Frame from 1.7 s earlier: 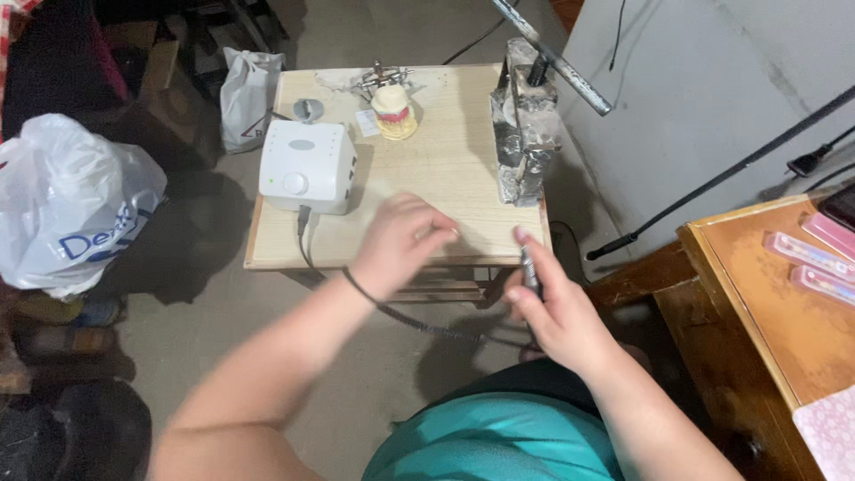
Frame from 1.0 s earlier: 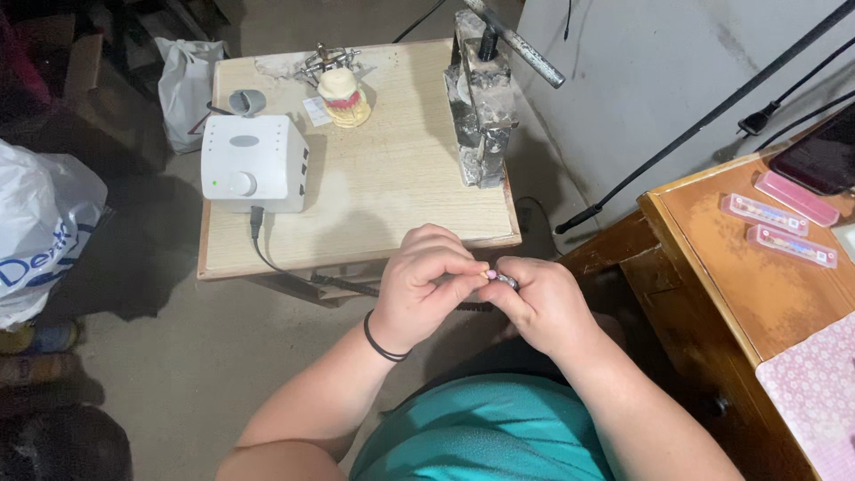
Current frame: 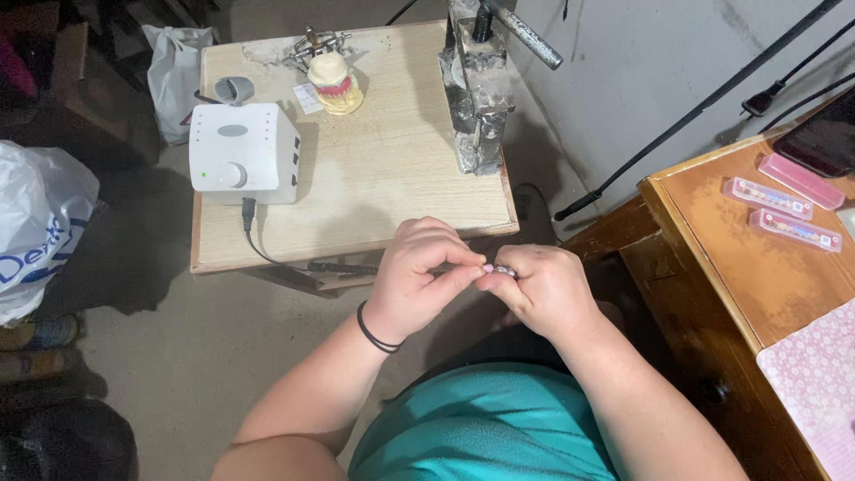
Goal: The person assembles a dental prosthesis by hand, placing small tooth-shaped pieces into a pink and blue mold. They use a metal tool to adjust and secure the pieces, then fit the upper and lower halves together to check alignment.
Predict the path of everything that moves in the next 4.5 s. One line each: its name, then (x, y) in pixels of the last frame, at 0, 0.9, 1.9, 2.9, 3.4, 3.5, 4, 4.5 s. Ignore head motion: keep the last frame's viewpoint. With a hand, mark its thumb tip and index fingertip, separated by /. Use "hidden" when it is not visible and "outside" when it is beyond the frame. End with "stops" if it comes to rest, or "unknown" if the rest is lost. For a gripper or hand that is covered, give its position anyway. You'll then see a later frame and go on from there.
dark rotary handpiece with pink bur: (512, 274) (538, 263) (537, 251) (387, 168) (384, 189) (384, 189) hidden hidden
left hand: (486, 264)/(484, 266) (487, 257)/(489, 254) (297, 197)/(301, 195) (397, 202)/(392, 195) (460, 189)/(457, 188) (580, 208)/(574, 212) outside outside
right hand: (478, 272)/(507, 283) (493, 267)/(496, 264) (499, 253)/(520, 262) (581, 244)/(585, 200) outside outside outside outside

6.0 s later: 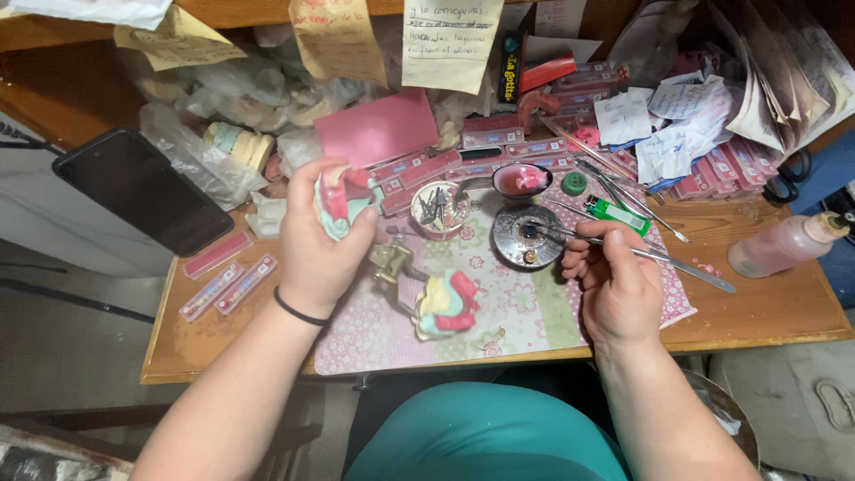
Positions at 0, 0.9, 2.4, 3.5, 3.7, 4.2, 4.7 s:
hinged articulator with pink and blue denture molds: (394, 261) (438, 331) (437, 341) stops
thin metal wax carving tool: (608, 243) (613, 206) (549, 300) (562, 277) (544, 291) (548, 296) (623, 210)
left hand: (367, 208)/(333, 157) (486, 276)/(497, 246) (476, 281)/(480, 253) stops
right hand: (614, 232)/(583, 228) (616, 197)/(602, 197) (557, 315)/(547, 303) (575, 296)/(557, 279) (548, 308)/(533, 292) (555, 310)/(536, 300) (636, 208)/(627, 207)

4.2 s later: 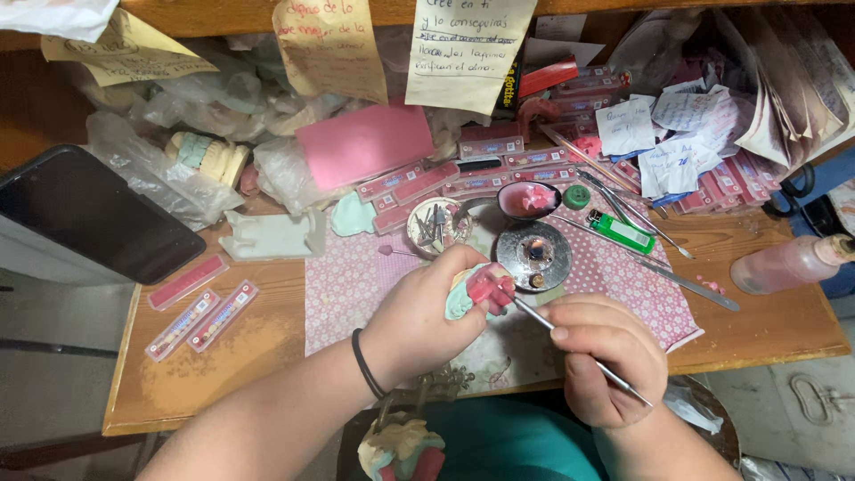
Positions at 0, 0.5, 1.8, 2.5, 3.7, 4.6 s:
small artificial tooth: hidden hidden hidden hidden (411, 282) (392, 291)
hinged articulator with pink and blue denture molds: (438, 375) (440, 376) (418, 396) (223, 451) (317, 407) (320, 377)
thin metal wax carving tool: (577, 345) (645, 237) (606, 280) (622, 284) stops
left hand: (478, 310)/(483, 273) (480, 309)/(486, 271) (467, 321)/(464, 298) (224, 358)/(222, 324) (367, 338)/(381, 284) (377, 310)/(400, 260)
right hand: (580, 355)/(556, 339) (658, 233)/(645, 230) (617, 287)/(612, 281) (371, 340)/(371, 330) (416, 296)/(421, 273) (400, 303)/(397, 301)

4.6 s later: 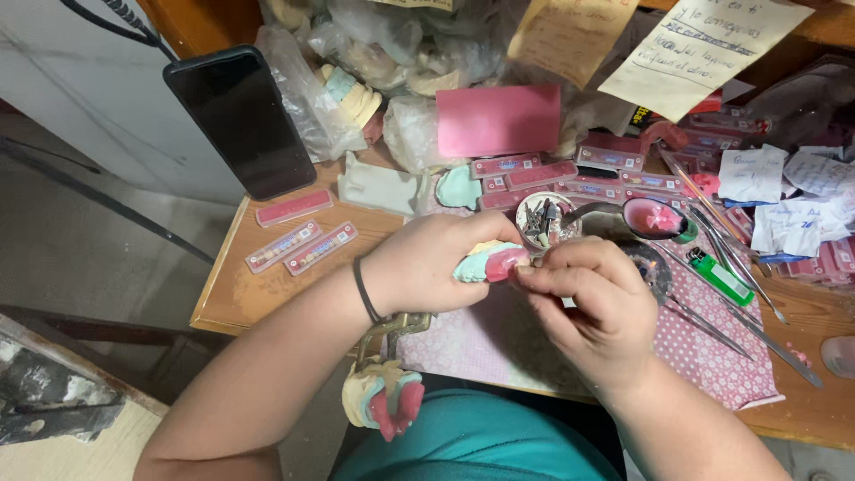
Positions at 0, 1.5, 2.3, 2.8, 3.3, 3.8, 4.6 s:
small artificial tooth: (520, 266) (506, 285) (504, 289) (504, 289) (506, 289) (506, 286) hidden
hinged articulator with pink and blue denture molds: (417, 327) (428, 332) (426, 334) (427, 333) (425, 334) (426, 334) (421, 303)
left hand: (487, 281)/(522, 240) (491, 301)/(510, 267) (478, 302)/(509, 268) (480, 300)/(512, 266) (479, 299)/(513, 264) (483, 301)/(518, 261) (469, 231)/(480, 199)
right hand: (523, 280)/(524, 276) (508, 290)/(509, 278) (503, 294)/(507, 286) (504, 293)/(506, 285) (507, 293)/(510, 280) (510, 290)/(509, 278) (512, 288)/(534, 183)

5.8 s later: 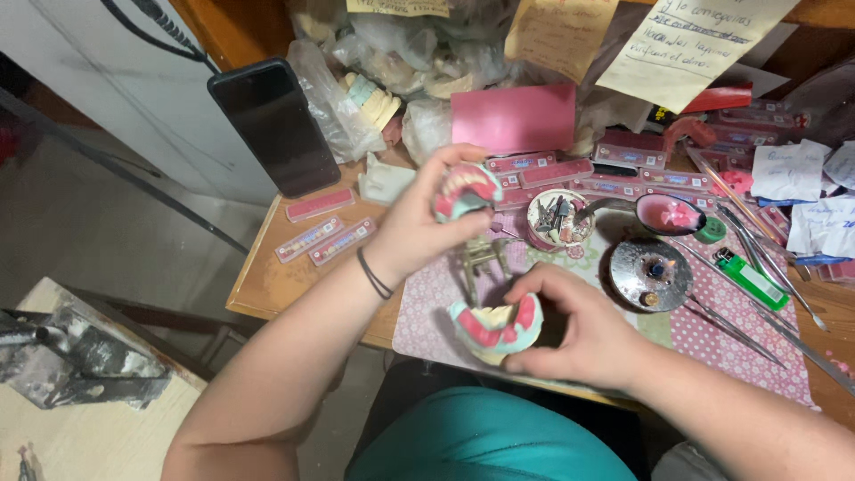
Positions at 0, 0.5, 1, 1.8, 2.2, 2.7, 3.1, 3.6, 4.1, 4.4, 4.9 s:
hinged articulator with pink and blue denture molds: (484, 262) (513, 294) (522, 293) (519, 288) (521, 287) (521, 291) (517, 288) (489, 268) (479, 257) (494, 248) (508, 244)
left hand: (493, 228)/(479, 156) (477, 359)/(536, 234) (481, 377)/(548, 244) (529, 338)/(549, 243) (529, 337)/(549, 244) (509, 287)/(553, 235) (502, 266)/(534, 221) (422, 243)/(461, 172) (453, 213)/(433, 152) (480, 203)/(483, 142) (500, 199)/(513, 144)
right hand: (504, 365)/(512, 300) (524, 354)/(528, 296) (531, 342)/(532, 286) (527, 339)/(535, 282) (528, 339)/(538, 286) (532, 338)/(526, 292) (515, 349)/(527, 295) (532, 357)/(522, 287) (525, 358)/(526, 286) (507, 361)/(523, 296) (510, 356)/(530, 291)

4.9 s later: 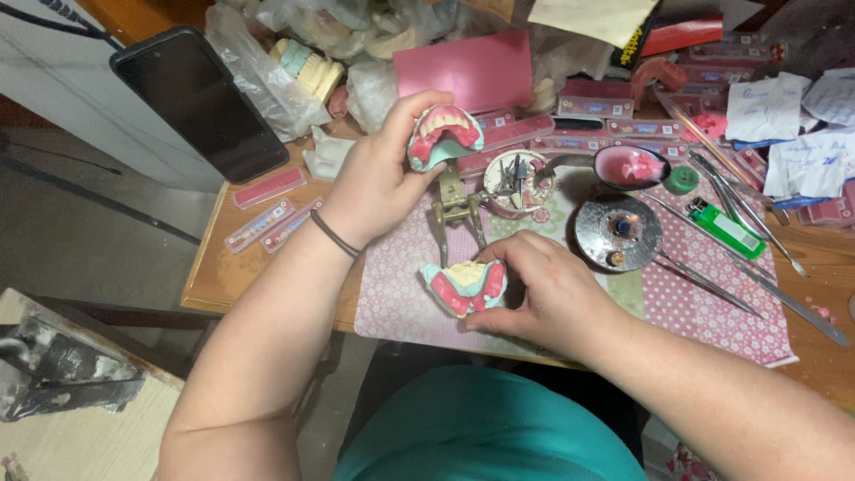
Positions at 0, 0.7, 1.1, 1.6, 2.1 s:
hinged articulator with pink and blue denture molds: (456, 214) (447, 226) (450, 232) (453, 241) (462, 262)
left hand: (443, 166)/(447, 102) (434, 185)/(451, 124) (432, 197)/(452, 134) (433, 219)/(470, 153) (434, 233)/(493, 198)

